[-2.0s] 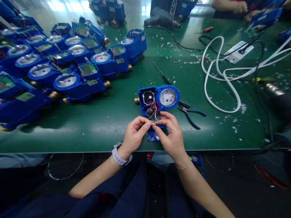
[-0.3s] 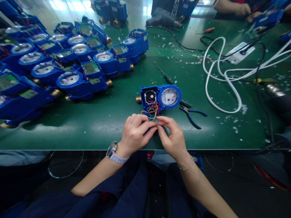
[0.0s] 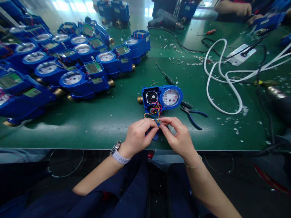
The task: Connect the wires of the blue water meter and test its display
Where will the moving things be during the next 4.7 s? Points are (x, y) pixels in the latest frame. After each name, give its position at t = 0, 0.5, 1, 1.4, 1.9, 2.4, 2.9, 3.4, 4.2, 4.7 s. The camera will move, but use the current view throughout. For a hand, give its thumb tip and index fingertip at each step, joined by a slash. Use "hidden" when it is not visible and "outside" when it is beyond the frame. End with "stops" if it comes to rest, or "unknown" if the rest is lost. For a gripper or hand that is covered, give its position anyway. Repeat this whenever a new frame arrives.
blue display module with flip cover: (156, 133) (157, 133) (158, 131) (158, 129) (157, 131) (158, 130) (160, 131) (167, 130) (164, 130) (164, 131)
bundle of thin colored wires: (155, 114) (155, 114) (156, 114) (156, 113) (155, 112) (156, 113) (160, 111) stops
left hand: (158, 128)/(157, 129) (156, 126)/(156, 128) (156, 124)/(155, 128) (155, 121)/(154, 123) (158, 119)/(153, 121) (150, 114)/(149, 118) (160, 118)/(158, 117) (165, 121)/(161, 120) (164, 115)/(161, 118) (162, 114)/(162, 118)
right hand: (162, 126)/(159, 122) (160, 121)/(160, 128) (166, 117)/(164, 123) (161, 128)/(160, 125) (159, 118)/(156, 118) (162, 117)/(160, 118) (166, 119)/(164, 120) (167, 114)/(164, 116) (167, 113)/(166, 114) (171, 117)/(170, 115)

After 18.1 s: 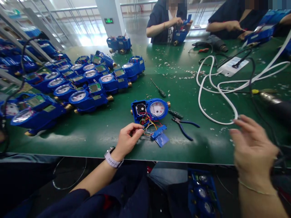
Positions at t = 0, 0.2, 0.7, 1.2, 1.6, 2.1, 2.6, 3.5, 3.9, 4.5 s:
blue display module with flip cover: (160, 136) (159, 136) (160, 135) (160, 136) (160, 137) (158, 137) (159, 138) (158, 137) (156, 139) (155, 142)
right hand: (213, 128)/(217, 121) (163, 132)/(162, 127) (156, 130)/(155, 132) (153, 130)/(151, 131) (155, 131)/(154, 133) (149, 130)/(147, 130) (153, 132)/(150, 133) (149, 132)/(148, 133) (156, 130)/(153, 131) (151, 133)/(148, 136)

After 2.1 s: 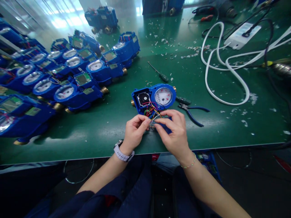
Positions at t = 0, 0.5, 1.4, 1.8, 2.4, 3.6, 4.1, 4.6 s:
blue display module with flip cover: (165, 127) (166, 128) (165, 128) (163, 129) (162, 133) stops
right hand: (157, 122)/(155, 122) (161, 124)/(159, 125) (157, 124)/(156, 126) (166, 121)/(162, 123) (160, 125)/(157, 129) (155, 126)/(154, 130) (158, 126)/(156, 129) (155, 125)/(147, 120)

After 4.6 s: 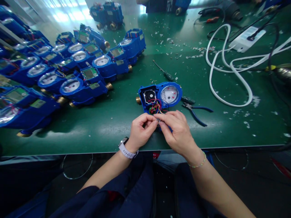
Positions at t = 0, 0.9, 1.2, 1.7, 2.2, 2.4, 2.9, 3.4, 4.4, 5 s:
blue display module with flip cover: (166, 129) (164, 131) (164, 131) (165, 131) (165, 131) (165, 131) (166, 132) (170, 129) (170, 128) (172, 127)
bundle of thin colored wires: (158, 111) (158, 112) (158, 112) (159, 111) (161, 114) (162, 114) (164, 115) (165, 115) stops
left hand: (158, 121)/(157, 125) (158, 120)/(157, 121) (159, 121)/(157, 123) (159, 120)/(159, 121) (157, 115)/(157, 118) (159, 118)/(159, 119) (164, 122)/(165, 122) (159, 114)/(159, 117) (164, 120)/(165, 120) (161, 118)/(161, 120)
right hand: (161, 122)/(154, 117) (163, 121)/(160, 122) (163, 121)/(159, 123) (164, 120)/(161, 119) (163, 124)/(166, 123) (166, 124)/(168, 123) (168, 124)/(168, 123) (169, 123)/(167, 126) (170, 120)/(168, 127) (166, 123)/(166, 122)

